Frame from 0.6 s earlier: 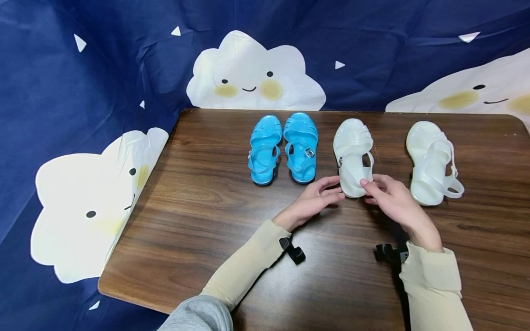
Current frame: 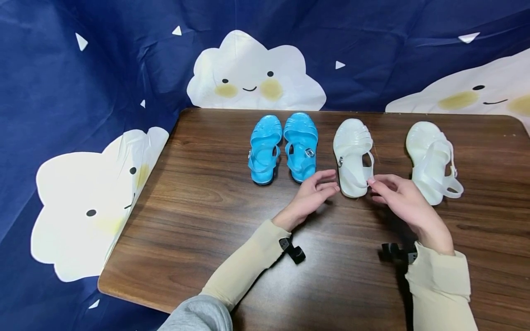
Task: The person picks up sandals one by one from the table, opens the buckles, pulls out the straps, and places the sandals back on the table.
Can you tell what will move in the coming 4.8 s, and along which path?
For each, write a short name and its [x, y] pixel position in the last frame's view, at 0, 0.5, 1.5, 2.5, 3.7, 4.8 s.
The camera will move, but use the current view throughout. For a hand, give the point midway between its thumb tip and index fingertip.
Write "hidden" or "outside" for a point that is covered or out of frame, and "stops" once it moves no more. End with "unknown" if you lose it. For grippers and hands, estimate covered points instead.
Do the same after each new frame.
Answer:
white jelly sandal: [431, 163] [431, 163] [431, 163] [431, 164] [428, 170] [413, 187]
left hand: [343, 180] [348, 175] [411, 193] [428, 184] [424, 183] [412, 197]
right hand: [376, 179] [408, 165] [476, 166] [454, 169] [450, 174] [441, 187]

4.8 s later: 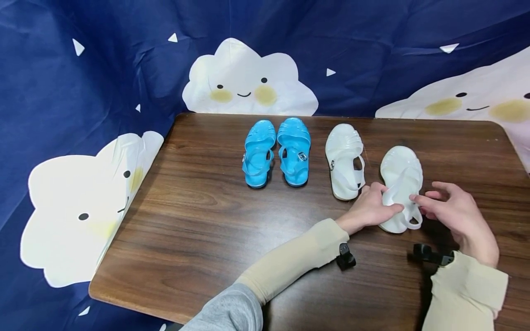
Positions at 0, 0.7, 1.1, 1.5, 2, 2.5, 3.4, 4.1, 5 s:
white jelly sandal: [401, 189] [401, 194] [403, 197] [400, 202] [396, 208] [391, 214] [383, 221] stops
left hand: [400, 199] [397, 202] [397, 203] [394, 209] [387, 217] [380, 221] [372, 226] [374, 227] [399, 246]
right hand: [428, 189] [418, 198] [421, 199] [419, 199] [418, 203] [415, 209] [402, 215] [399, 223] [398, 223]

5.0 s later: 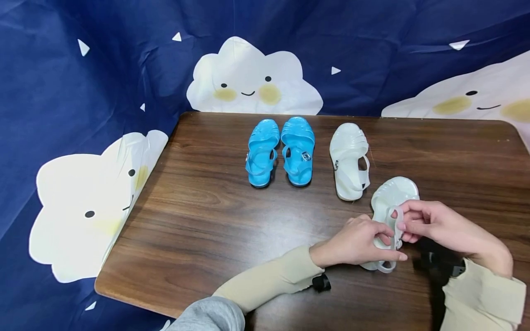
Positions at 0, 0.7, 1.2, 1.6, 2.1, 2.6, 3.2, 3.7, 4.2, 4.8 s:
left hand: [404, 248] [395, 242] [394, 240] stops
right hand: [403, 224] [402, 222] [407, 235] [406, 239] [405, 238] [405, 239] stops

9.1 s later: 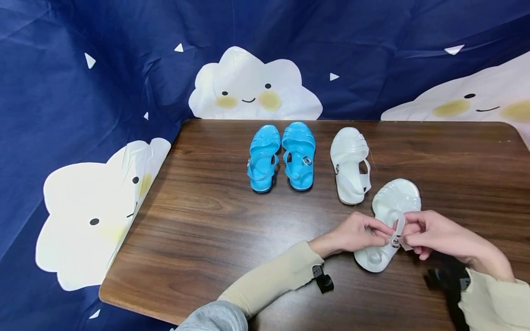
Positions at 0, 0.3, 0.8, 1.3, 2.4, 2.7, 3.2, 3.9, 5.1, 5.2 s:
left hand: [395, 239] [392, 236] [389, 236] [388, 238] [395, 235] [393, 237] [391, 238] [392, 241] [390, 232] [387, 227]
right hand: [408, 238] [408, 237] [401, 236] [400, 237] [396, 229] [394, 232] [393, 230] [396, 221] [411, 220] [411, 222]

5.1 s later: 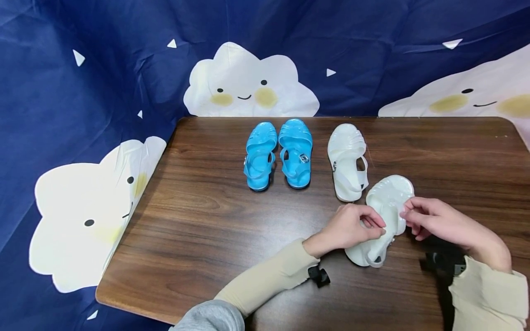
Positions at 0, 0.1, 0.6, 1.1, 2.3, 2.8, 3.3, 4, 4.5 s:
white jelly sandal: [382, 221] [382, 221] [380, 221] [380, 220] [390, 210] [393, 204] [395, 204] [397, 196] [400, 192]
left hand: [388, 229] [385, 224] [374, 220] [374, 225] [381, 220] [385, 223] [389, 225] [395, 218] [400, 215]
right hand: [408, 217] [408, 219] [408, 225] [405, 225] [414, 196] [417, 195] [416, 197] [418, 193] [422, 194]

